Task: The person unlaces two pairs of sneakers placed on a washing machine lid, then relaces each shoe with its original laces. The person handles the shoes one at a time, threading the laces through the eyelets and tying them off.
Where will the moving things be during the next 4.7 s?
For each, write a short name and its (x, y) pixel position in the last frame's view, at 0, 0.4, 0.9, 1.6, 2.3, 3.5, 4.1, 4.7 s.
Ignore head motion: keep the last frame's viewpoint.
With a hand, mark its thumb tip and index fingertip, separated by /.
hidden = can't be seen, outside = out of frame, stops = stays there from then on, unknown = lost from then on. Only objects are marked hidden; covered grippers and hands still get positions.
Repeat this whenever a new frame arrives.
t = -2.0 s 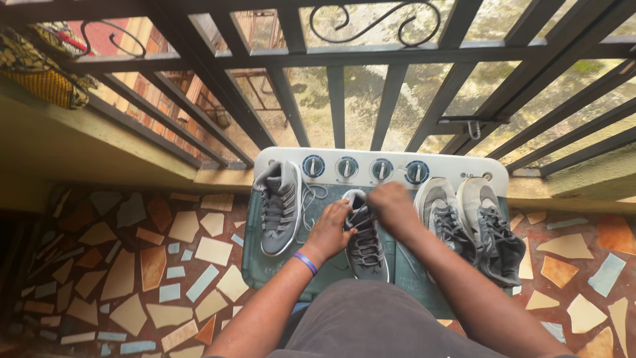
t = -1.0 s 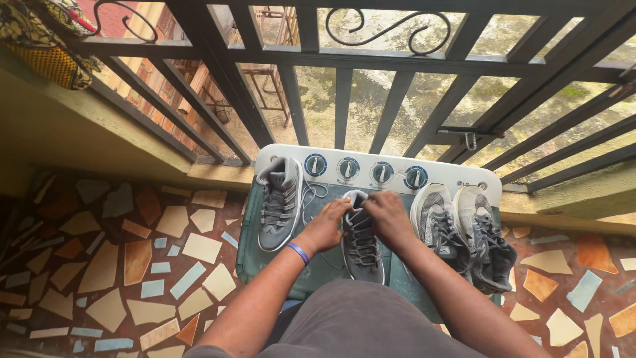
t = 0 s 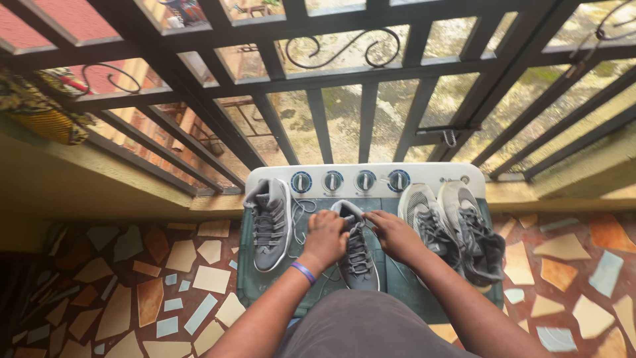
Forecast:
grey high-top sneaker: (356, 249) (358, 246) (357, 246) (355, 248) (358, 246) (338, 258) (333, 257) (334, 264)
grey shoelace: (358, 251) (357, 243) (334, 238) (373, 247) (375, 242) (333, 252) (330, 265) (343, 275)
left hand: (347, 236)/(345, 229) (349, 234)/(344, 235) (251, 207)/(253, 231) (342, 242)/(344, 235) (350, 237)/(350, 238) (323, 232)/(325, 221) (319, 233)/(323, 222) (316, 232)/(320, 223)
right hand: (374, 229)/(363, 214) (376, 223)/(365, 215) (375, 228)/(368, 215) (400, 247)/(399, 247) (369, 257)/(370, 238) (338, 253)/(344, 242) (333, 261)/(344, 256) (364, 306)/(368, 306)

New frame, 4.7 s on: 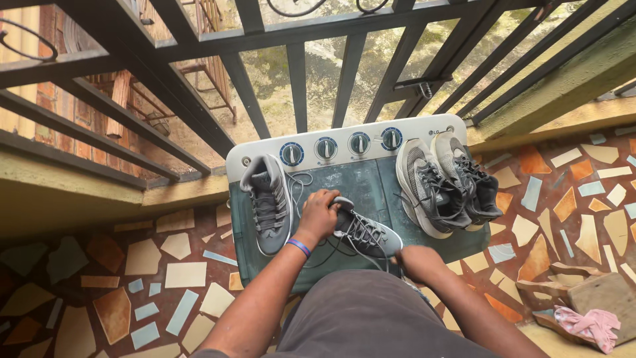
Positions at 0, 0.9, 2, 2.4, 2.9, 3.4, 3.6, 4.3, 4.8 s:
grey high-top sneaker: (366, 232) (360, 226) (361, 228) (356, 222) (363, 227) (355, 225) (364, 230) (361, 227) (367, 230)
grey shoelace: (367, 241) (357, 231) (360, 230) (353, 227) (369, 224) (356, 227) (369, 221) (364, 226) (373, 216)
right hand: (397, 262)/(399, 261) (370, 240)/(365, 231) (372, 237)/(370, 228) (358, 242)/(355, 232) (409, 218)/(402, 210) (366, 238)/(361, 229) (403, 225)/(396, 219) (387, 237)/(379, 233) (424, 200)/(415, 192)

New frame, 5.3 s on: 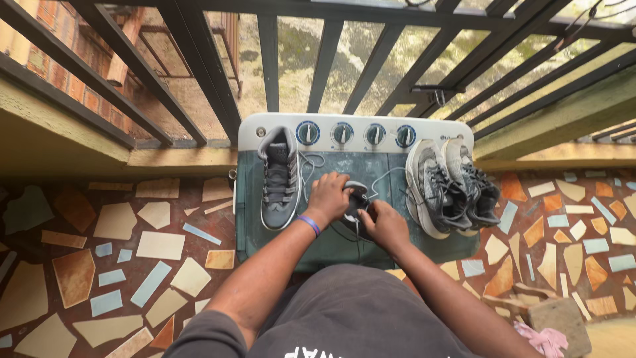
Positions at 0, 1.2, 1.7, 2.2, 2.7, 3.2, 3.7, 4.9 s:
grey high-top sneaker: (359, 209) (369, 206) (369, 208) (371, 208) (368, 203) (374, 205) (374, 202) (372, 212)
grey shoelace: (366, 207) (365, 210) (364, 211) (372, 220) (362, 208) (367, 215) (353, 210) (353, 210)
right hand: (361, 211)/(371, 212) (369, 216)/(375, 218) (371, 212)/(378, 211) (392, 263)/(392, 259) (368, 199)/(376, 200) (390, 256)/(394, 255) (371, 217)/(370, 208) (411, 230)/(399, 218)

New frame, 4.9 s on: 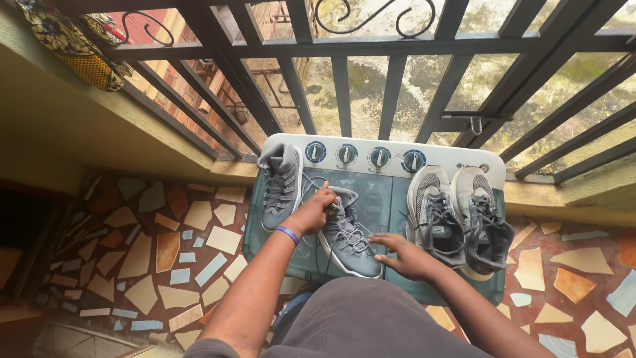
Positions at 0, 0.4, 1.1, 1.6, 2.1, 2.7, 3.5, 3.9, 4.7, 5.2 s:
grey high-top sneaker: (347, 235) (342, 235) (342, 232) (341, 232) (338, 234) (336, 232) stops
right hand: (378, 261)/(370, 245) (353, 239)/(351, 232) (361, 241)/(357, 236) (363, 251)/(364, 245) (376, 263)/(371, 257) (340, 240)/(344, 235) (354, 235)/(353, 230) (340, 232)/(340, 228) (343, 231)/(337, 221) (344, 238)/(345, 235)

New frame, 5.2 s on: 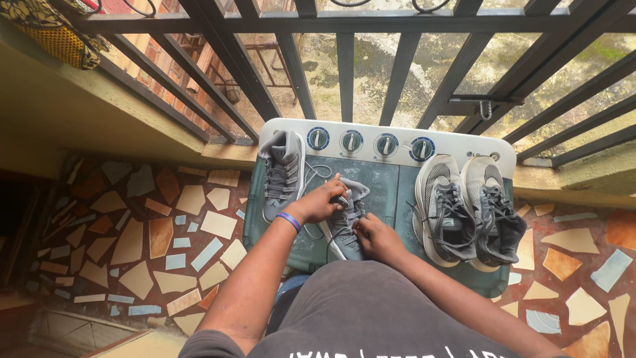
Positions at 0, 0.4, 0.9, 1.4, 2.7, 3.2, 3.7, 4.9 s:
grey high-top sneaker: (345, 224) (346, 225) (355, 227) (353, 208) (349, 208) (349, 205) (348, 203) (360, 204)
grey shoelace: (349, 223) (350, 224) (367, 233) (358, 213) (352, 222) (347, 216) (339, 215) (362, 228)
left hand: (340, 211)/(345, 202) (341, 212)/(346, 203) (338, 213)/(346, 205) (323, 197)/(334, 189) (344, 228)/(344, 186) (347, 220)/(353, 231) (362, 248)/(363, 248) (359, 230)/(369, 235)
right hand: (356, 234)/(356, 230) (365, 237)/(361, 233) (408, 260)/(402, 249) (375, 234)/(369, 218) (366, 240)/(365, 235) (354, 243)/(352, 237) (341, 220)/(345, 217) (378, 262)/(374, 259)

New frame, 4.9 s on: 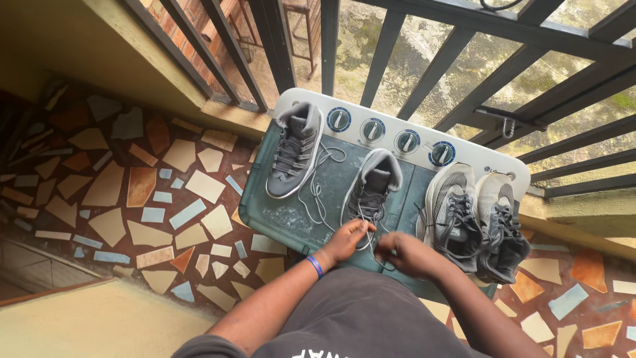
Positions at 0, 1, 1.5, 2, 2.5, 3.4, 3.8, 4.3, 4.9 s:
grey shoelace: (369, 221) (365, 202) (362, 203) (361, 203) (368, 216) (372, 210) (374, 207) (365, 198) (360, 198)
left hand: (365, 222)/(373, 229) (352, 205)/(351, 186) (357, 203)/(356, 192) (347, 207)/(354, 201) (343, 202)/(347, 193) (363, 207)/(355, 212) (370, 197)/(367, 203) (366, 202)/(357, 201) (341, 204)/(342, 208)
right hand: (383, 256)/(378, 253) (362, 210)/(364, 207) (363, 210)/(364, 207) (362, 214)/(363, 210) (386, 264)/(386, 261) (369, 222)/(385, 209) (372, 219)/(386, 209) (369, 211)/(380, 210) (386, 195)/(375, 192)

